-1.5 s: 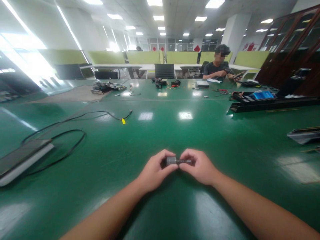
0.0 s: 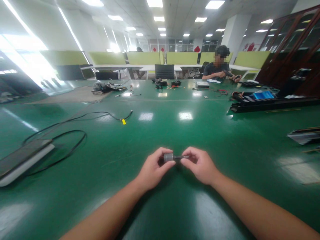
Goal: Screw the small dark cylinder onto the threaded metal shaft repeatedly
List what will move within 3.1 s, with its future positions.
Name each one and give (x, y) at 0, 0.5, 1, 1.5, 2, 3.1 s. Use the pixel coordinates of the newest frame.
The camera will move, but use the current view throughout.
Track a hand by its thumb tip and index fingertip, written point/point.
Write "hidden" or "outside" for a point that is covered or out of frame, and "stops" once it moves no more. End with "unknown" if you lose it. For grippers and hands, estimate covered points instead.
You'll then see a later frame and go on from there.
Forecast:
metal shaft with cylinder: (171, 157) (171, 156) (171, 156) (170, 156) (170, 155) (163, 149)
left hand: (174, 162)/(172, 155) (173, 160)/(172, 154) (172, 160)/(171, 154) (172, 160)/(171, 153) (172, 159)/(171, 153) (167, 153)/(161, 148)

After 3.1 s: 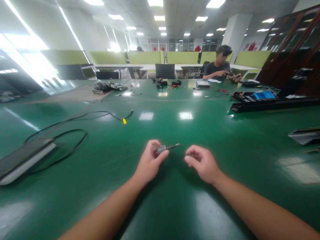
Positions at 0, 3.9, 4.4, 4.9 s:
right hand: (186, 156)/(187, 158) (180, 197)/(171, 187) (180, 198)/(171, 187) (181, 167)/(179, 167)

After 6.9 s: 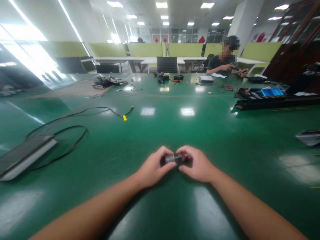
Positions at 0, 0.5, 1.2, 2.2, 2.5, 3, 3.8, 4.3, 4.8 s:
right hand: (182, 168)/(177, 155) (185, 167)/(181, 153) (181, 167)/(178, 162) (180, 167)/(180, 167) (181, 167)/(180, 167) (181, 166)/(181, 167) (182, 165)/(183, 166) (183, 164)/(184, 165) (185, 164)/(185, 164)

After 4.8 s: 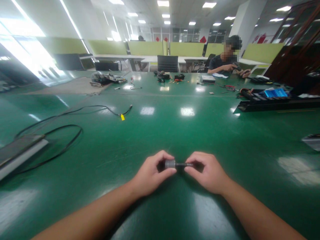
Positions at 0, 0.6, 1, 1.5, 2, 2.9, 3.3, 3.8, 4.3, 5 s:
metal shaft with cylinder: (173, 164) (173, 163) (173, 163) (172, 162) (172, 162) (172, 162) (172, 161) (172, 161) (172, 161) (167, 153)
left hand: (175, 170)/(174, 162) (175, 169)/(174, 162) (175, 169)/(173, 162) (174, 167)/(173, 160) (174, 167)/(173, 161) (174, 167)/(173, 160) (174, 167)/(173, 160) (174, 167)/(173, 160) (174, 166)/(173, 160) (170, 159)/(155, 165)
right hand: (187, 168)/(187, 169) (189, 168)/(188, 168) (189, 168)/(188, 168) (189, 167)/(188, 167) (189, 167)/(188, 167) (190, 167)/(189, 167) (190, 167)/(189, 167) (190, 167)/(190, 167) (191, 166)/(190, 167) (192, 161)/(191, 162)

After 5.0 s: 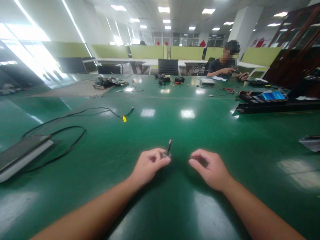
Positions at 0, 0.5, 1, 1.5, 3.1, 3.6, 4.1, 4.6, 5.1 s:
metal shaft with cylinder: (167, 153) (105, 152) hidden hidden hidden hidden hidden hidden hidden
metal shaft with cylinder: hidden hidden hidden hidden hidden hidden (94, 172) (170, 161) (174, 164)
left hand: (170, 159)/(156, 164) (115, 157)/(112, 149) unknown
right hand: (191, 161)/(191, 162) (186, 167)/(186, 167) (184, 170)/(183, 170) (183, 199)/(177, 186) (179, 199)/(172, 181) (180, 199)/(173, 182) (180, 185)/(175, 167) (188, 170)/(186, 146) (188, 174)/(184, 151)

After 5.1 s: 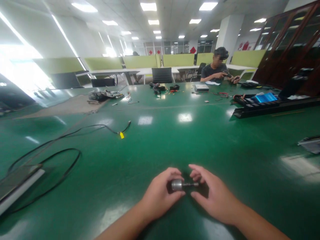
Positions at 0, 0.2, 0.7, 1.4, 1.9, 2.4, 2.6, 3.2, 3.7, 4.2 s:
left hand: (182, 194)/(181, 176) (182, 193)/(181, 177) (181, 194)/(181, 176) (181, 193)/(179, 183) (179, 188)/(178, 179) (181, 191)/(182, 182) stops
right hand: (196, 194)/(190, 168) (197, 193)/(191, 166) (198, 188)/(189, 172) (194, 185)/(187, 172) (194, 192)/(186, 175) (192, 191)/(185, 179) (190, 190)/(185, 185) (187, 189)/(187, 187) stops

